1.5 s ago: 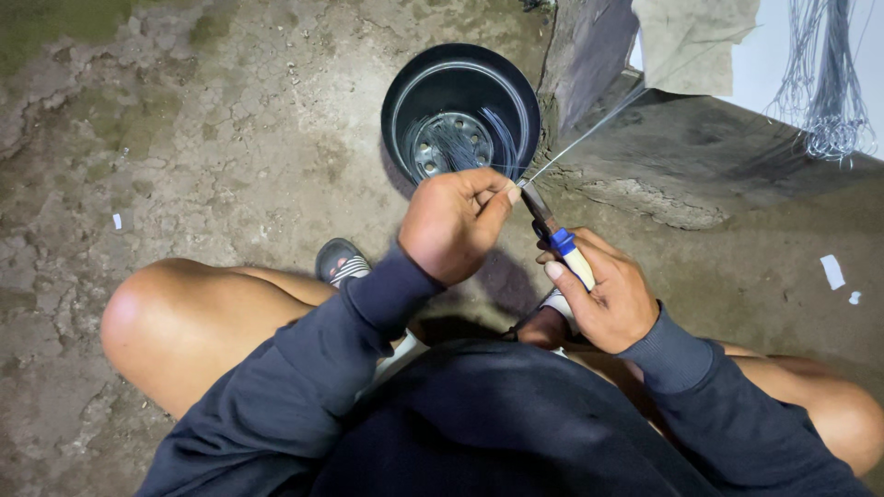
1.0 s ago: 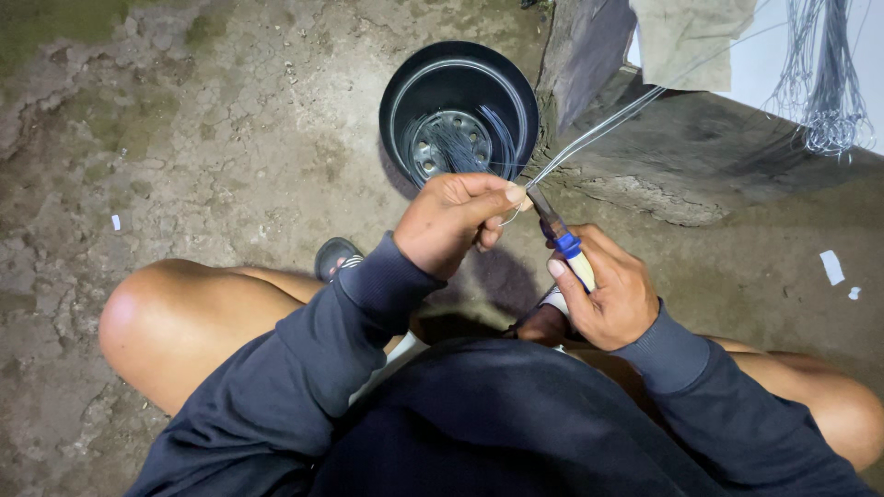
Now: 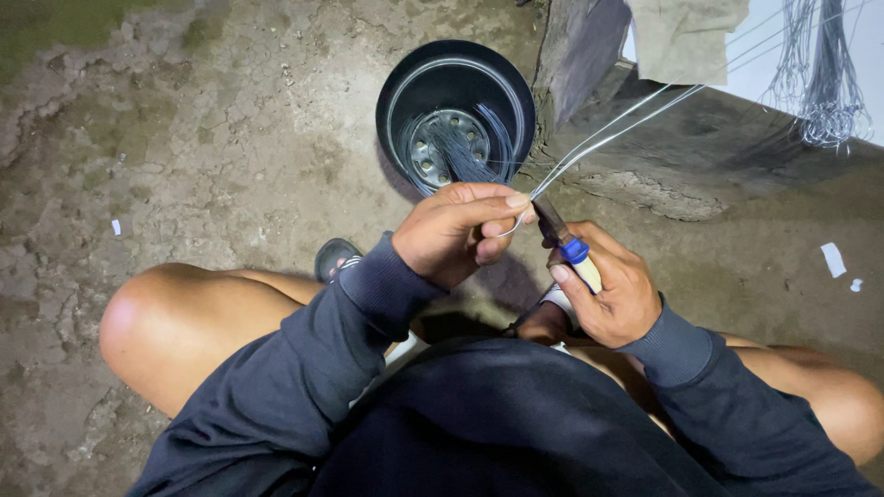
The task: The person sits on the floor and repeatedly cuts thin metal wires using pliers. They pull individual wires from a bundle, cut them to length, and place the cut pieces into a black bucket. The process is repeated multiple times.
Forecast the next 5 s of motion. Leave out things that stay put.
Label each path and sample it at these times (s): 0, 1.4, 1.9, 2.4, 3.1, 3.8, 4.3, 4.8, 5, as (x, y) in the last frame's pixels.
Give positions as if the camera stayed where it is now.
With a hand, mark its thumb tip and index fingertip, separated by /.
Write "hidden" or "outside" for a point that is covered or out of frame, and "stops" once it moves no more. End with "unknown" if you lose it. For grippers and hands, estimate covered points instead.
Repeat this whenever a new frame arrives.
pliers with blue and cream handles: (572, 250) (576, 241) (577, 239) (580, 245) (686, 65) (718, 23) stops
thin silver wire with looped end: (583, 149) (583, 125) (587, 123) (589, 128) (566, 95) (589, 104) (617, 138) (599, 133) (590, 127)
left hand: (512, 200)/(529, 219) (528, 199)/(524, 191) (527, 194)/(525, 186) (527, 204)/(527, 193) (519, 186)/(528, 178) (523, 199)/(545, 199) (529, 231)/(529, 228) (524, 230)/(528, 229) (528, 233)/(531, 216)
right hand: (557, 266)/(554, 261) (567, 263)/(565, 252) (565, 265)/(555, 256) (570, 266)/(569, 260) (669, 93)/(690, 99) (608, 138)/(581, 128) (554, 188)/(528, 215) (550, 192)/(527, 195) (563, 183)/(545, 172)

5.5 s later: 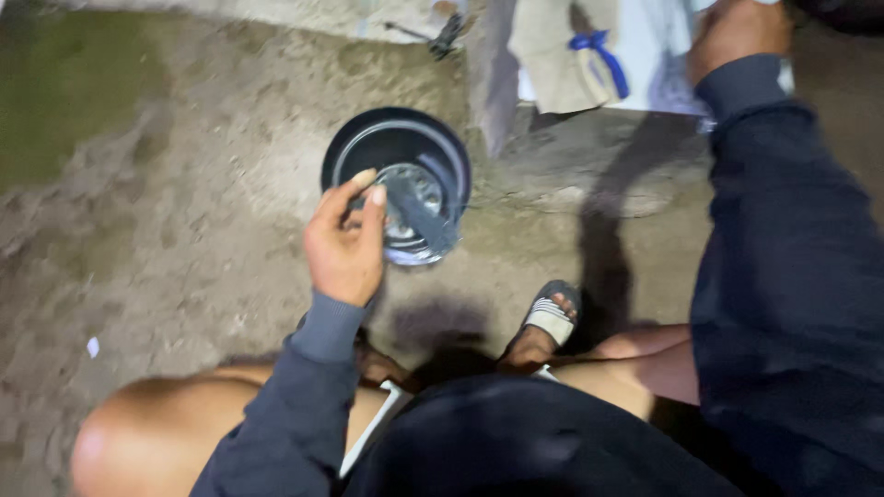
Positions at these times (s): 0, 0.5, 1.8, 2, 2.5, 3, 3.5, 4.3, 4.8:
long thin silver wire: hidden hidden (529, 286) (571, 250) (588, 222) (495, 242) (495, 239) (448, 302) (474, 205)
left hand: (383, 199)/(376, 179) (420, 260)/(424, 248) (514, 313)/(511, 302) (504, 294)/(507, 279) (343, 208)/(309, 176) (365, 200)/(381, 186) (360, 194)/(377, 180) (411, 195)/(430, 183) (457, 222)/(470, 214)

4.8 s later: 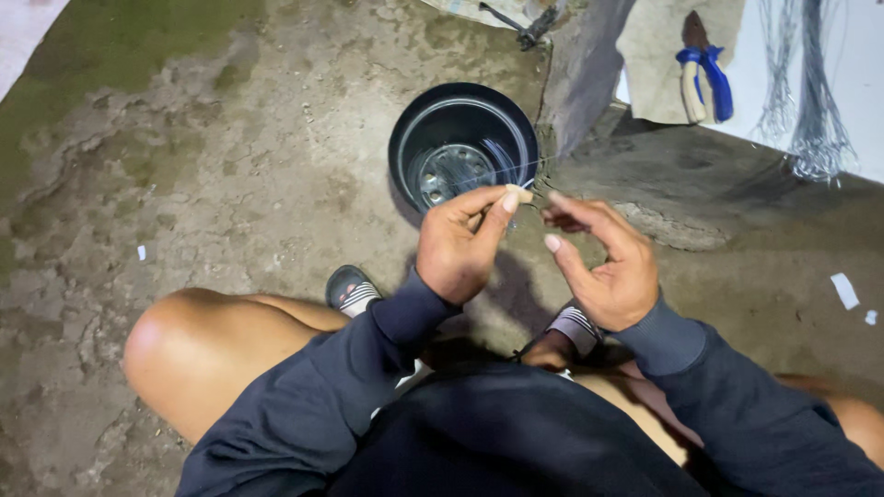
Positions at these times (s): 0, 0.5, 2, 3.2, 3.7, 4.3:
long thin silver wire: (529, 189) (541, 208) (502, 251) (494, 226) (514, 195) (494, 210)
left hand: (509, 202)/(522, 197) (523, 220)/(530, 212) (349, 177)/(374, 189) (327, 148)/(353, 163) (516, 245)/(519, 217) (539, 254)/(544, 251)
right hand: (549, 245)/(551, 201) (549, 243)/(552, 202) (593, 272)/(596, 259) (593, 254)/(593, 251) (591, 227)/(595, 230) (556, 263)/(549, 264)

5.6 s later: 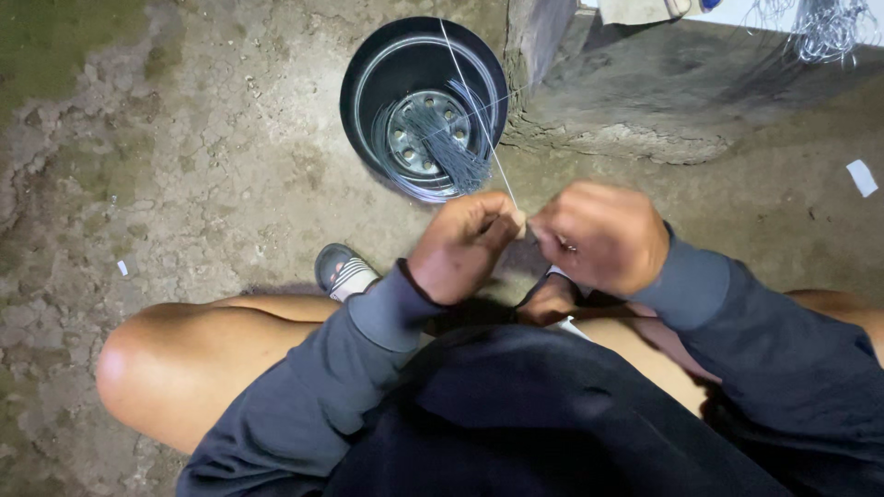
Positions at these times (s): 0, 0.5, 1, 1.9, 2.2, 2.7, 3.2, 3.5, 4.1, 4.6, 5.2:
long thin silver wire: (503, 177) (524, 227) (510, 195) (523, 227) (503, 191) (487, 178) (462, 155) (529, 187) (531, 193) (533, 191) (563, 216)
left hand: (522, 220)/(516, 239) (512, 237)/(510, 227) (521, 230)/(517, 252) (512, 241)/(507, 236) (521, 227)/(519, 247) (516, 205)/(519, 207) (526, 209)/(525, 171) (521, 205)/(525, 187) (531, 203)/(536, 175) (529, 205)/(532, 172) (557, 234)/(566, 227)
right hand: (543, 239)/(536, 224) (548, 220)/(542, 231) (546, 247)/(540, 234) (539, 230)/(537, 237) (539, 234)/(540, 225) (562, 177)/(557, 180) (573, 165)/(564, 175) (582, 167)/(575, 177) (552, 203)/(550, 209) (574, 178)/(570, 188) (612, 182)/(613, 206)

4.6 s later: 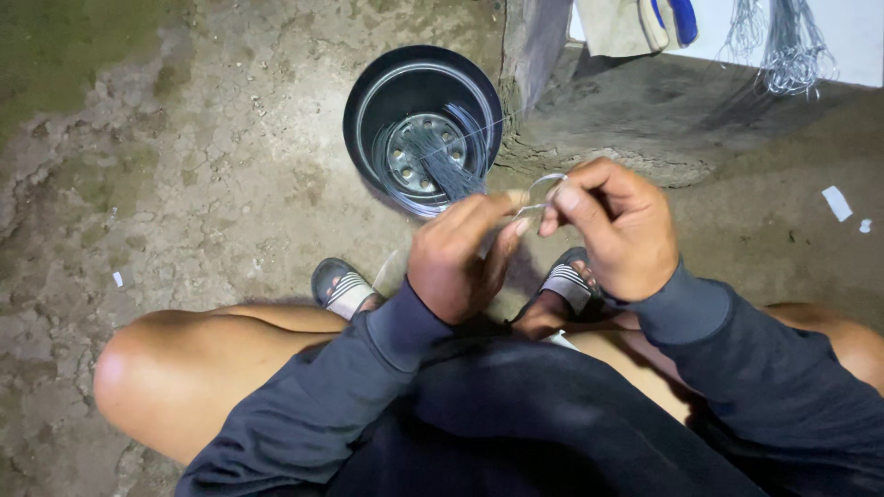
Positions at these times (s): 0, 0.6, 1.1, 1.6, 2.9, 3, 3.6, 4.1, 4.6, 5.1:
long thin silver wire: (522, 210) (551, 235) (678, 191) (698, 161) (462, 124) (463, 118) (494, 122) (518, 134) (502, 131) (510, 137)
left hand: (519, 223)/(521, 192) (545, 251)/(554, 245) (543, 267)/(550, 250) (533, 266)/(524, 211) (460, 142)/(468, 139) (459, 138)/(468, 134) (478, 142)/(480, 128) (504, 148)/(519, 146) (498, 144)/(496, 124) (495, 153)/(497, 137)
right hand: (561, 198)/(558, 207) (597, 202)/(598, 225) (854, 88)/(858, 128) outside/(882, 116) (569, 43)/(560, 22) (612, 14)/outside (518, 132)/(532, 106) (550, 110)/(550, 104) (553, 102)/(553, 103) (563, 105)/(555, 109)

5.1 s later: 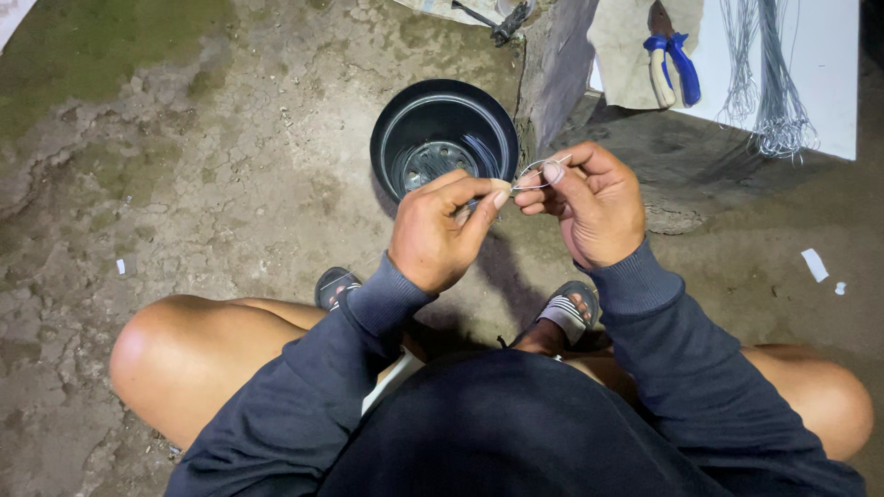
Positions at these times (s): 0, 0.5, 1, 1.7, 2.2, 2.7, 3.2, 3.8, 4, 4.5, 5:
long thin silver wire: (512, 186) (510, 193) (510, 200) (496, 198) (519, 236) (519, 229) (533, 267) (525, 223) (521, 225) (527, 242) (539, 260)
left hand: (500, 199)/(503, 187) (497, 207)/(500, 192) (496, 214)/(501, 205) (489, 208)/(490, 197) (503, 245)/(511, 237) (504, 237)/(507, 228) (515, 272)/(520, 262) (505, 237)/(516, 218) (499, 245)/(513, 224) (514, 253)/(519, 241) (521, 270)/(528, 257)
right hand: (557, 166)/(550, 168) (547, 175)/(545, 175) (541, 190)/(541, 189) (506, 229)/(509, 225) (525, 222)/(515, 224) (532, 259)/(536, 259) (537, 250)/(530, 257) (539, 246)/(526, 254) (537, 246)/(525, 254) (541, 249)/(553, 242) (554, 241)/(541, 238)

